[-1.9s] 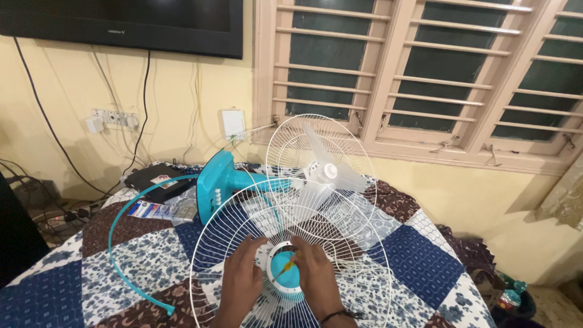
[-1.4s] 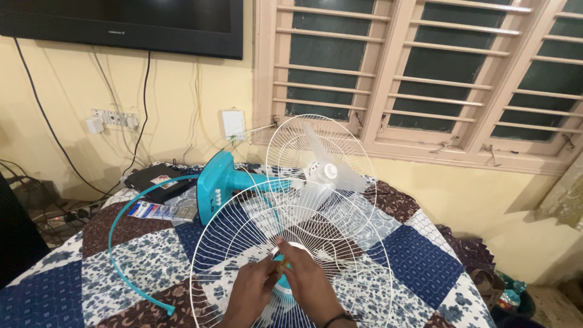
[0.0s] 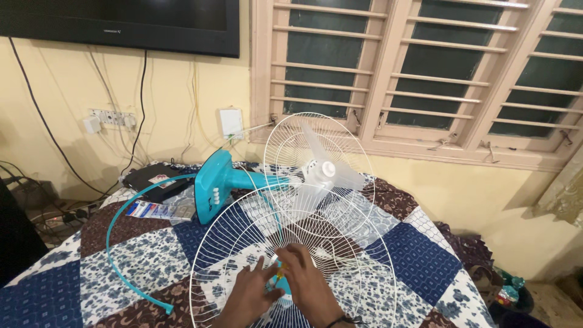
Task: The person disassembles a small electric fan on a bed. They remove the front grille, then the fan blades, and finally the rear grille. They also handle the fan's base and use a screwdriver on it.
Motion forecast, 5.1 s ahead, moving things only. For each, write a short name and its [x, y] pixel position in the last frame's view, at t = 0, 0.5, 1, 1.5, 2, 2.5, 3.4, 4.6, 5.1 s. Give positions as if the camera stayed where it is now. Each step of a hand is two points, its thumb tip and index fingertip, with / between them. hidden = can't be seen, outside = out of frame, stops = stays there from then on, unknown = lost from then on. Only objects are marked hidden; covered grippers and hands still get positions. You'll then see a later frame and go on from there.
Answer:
white wire front fan grille: [291, 271] [293, 272] [293, 272] [291, 262] [289, 252] stops
yellow screwdriver: [281, 272] [286, 267] [306, 267] [318, 265] [315, 270] [326, 261] [402, 275] [381, 291] [374, 298]
left hand: [281, 295]/[280, 265] [283, 275]/[282, 272] [278, 305]/[284, 272] [277, 291]/[274, 273] [282, 278]/[270, 241] [298, 296]/[281, 238] [308, 278]/[301, 242] [310, 277]/[298, 246] [310, 277]/[294, 242]
right hand: [285, 273]/[279, 251] [294, 257]/[301, 235] [318, 253]/[316, 253] [332, 255]/[330, 259] [324, 264]/[323, 263] [340, 262]/[338, 256] [403, 296]/[408, 303] [380, 304]/[384, 296] [397, 286]/[395, 285]

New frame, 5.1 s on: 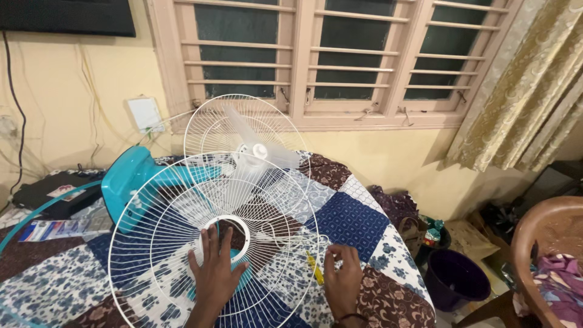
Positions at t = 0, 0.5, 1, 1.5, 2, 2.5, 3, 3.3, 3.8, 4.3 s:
left hand: [249, 263]/[228, 231] [248, 259]/[223, 229] [235, 260]/[204, 223] [190, 259]/[178, 237] [197, 268]/[190, 241] [196, 270]/[189, 242] [196, 270]/[194, 240] [203, 270]/[202, 241] [222, 271]/[210, 240] [247, 268]/[247, 245]
right hand: [329, 251]/[329, 251] [262, 244]/[260, 241] [243, 250]/[238, 245] [233, 257]/[235, 249] [205, 264]/[213, 256] [207, 269]/[214, 264] [211, 263]/[214, 267] [212, 256]/[211, 252] [257, 267]/[258, 261] [264, 264]/[263, 259]

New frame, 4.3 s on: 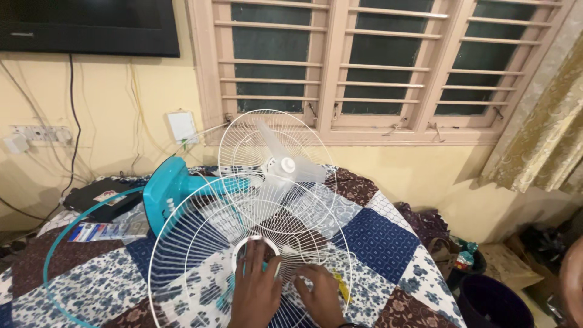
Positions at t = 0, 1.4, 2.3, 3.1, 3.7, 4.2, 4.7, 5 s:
yellow screwdriver: [343, 288] [341, 274] [341, 267] [343, 275] stops
left hand: [277, 282]/[278, 258] [276, 274]/[265, 263] [277, 274]/[268, 256] [268, 265]/[260, 243] [211, 269]/[204, 254] [173, 288]/[173, 282] [155, 282]/[170, 278] [158, 276]/[168, 272]
right hand: [295, 278]/[294, 273] [347, 288]/[344, 282] [343, 287]/[335, 277] [273, 316]/[278, 278] [268, 309]/[277, 278] [290, 290]/[295, 264] [333, 268]/[350, 260] [347, 273]/[342, 267]

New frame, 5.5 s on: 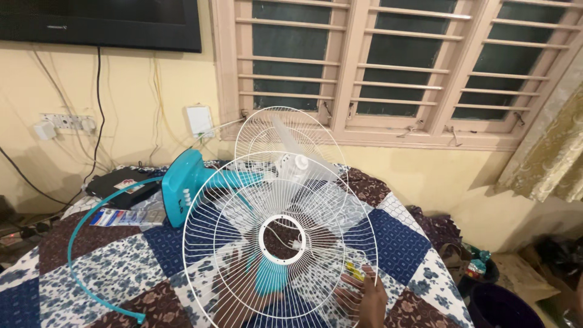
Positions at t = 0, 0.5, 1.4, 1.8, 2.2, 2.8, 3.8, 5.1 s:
white wire front fan grille: [282, 240] [280, 246] [279, 245] [264, 255] [244, 264] [202, 281] [196, 285] [200, 286]
round teal grille cap: [267, 274] [213, 259] [269, 247] [260, 243] [232, 247] [185, 257] [189, 273] [184, 279]
left hand: [372, 282]/[360, 259] [239, 262]/[215, 245] [285, 269]/[260, 223] [278, 263]/[255, 225] [251, 264]/[229, 232] [201, 280]/[193, 258] [213, 295]/[201, 265] [217, 287]/[218, 257]
right hand: [370, 277]/[363, 266] [370, 278]/[363, 269] [366, 281]/[362, 272] [355, 277]/[352, 269] [337, 279]/[336, 271] [300, 278]/[298, 271] [290, 278]/[291, 275] [285, 281]/[294, 267]

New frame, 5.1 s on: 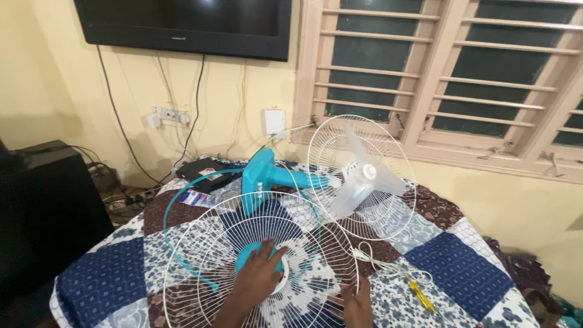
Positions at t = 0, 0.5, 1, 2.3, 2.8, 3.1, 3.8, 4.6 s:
white wire front fan grille: [264, 272] [270, 283] [270, 275] [264, 253] [252, 246] [246, 249] [238, 232] [239, 209]
round teal grille cap: [258, 261] [268, 281] [257, 241] stops
teal table fan with white blades and rear grille: [334, 182] [334, 182] [334, 182] [338, 179] [336, 183] [334, 186] [327, 191] [347, 191]
left hand: [281, 275]/[285, 248] [280, 286]/[286, 266] [327, 283]/[331, 257] [341, 303]/[345, 265] [328, 284]/[328, 265] [323, 281]/[323, 263] [299, 279]/[308, 255] [269, 280]/[284, 254]
right hand: [343, 286]/[353, 275] [357, 285]/[363, 269] [395, 277]/[404, 268] [366, 259]/[372, 233] [359, 254]/[364, 238] [358, 256]/[360, 245] [334, 273]/[338, 266] [348, 256]/[349, 252]

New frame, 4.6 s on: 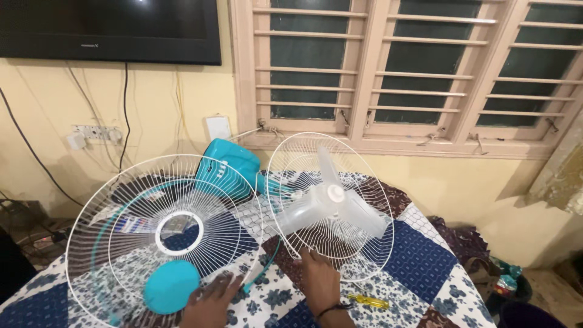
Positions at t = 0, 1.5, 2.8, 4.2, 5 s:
white wire front fan grille: [179, 232] [189, 249] stops
yellow screwdriver: [367, 301] [367, 301] hidden hidden [396, 291]
teal table fan with white blades and rear grille: [297, 194] [297, 202] [298, 211] [293, 217] [293, 216]
left hand: [223, 305]/[237, 273] [181, 314]/[190, 268] [246, 264]/[231, 230] [317, 240]/[292, 209] [314, 242]/[294, 219]
right hand: [302, 264]/[303, 260] [302, 290]/[291, 263] [327, 314]/[348, 317] outside [387, 298]/[394, 292]

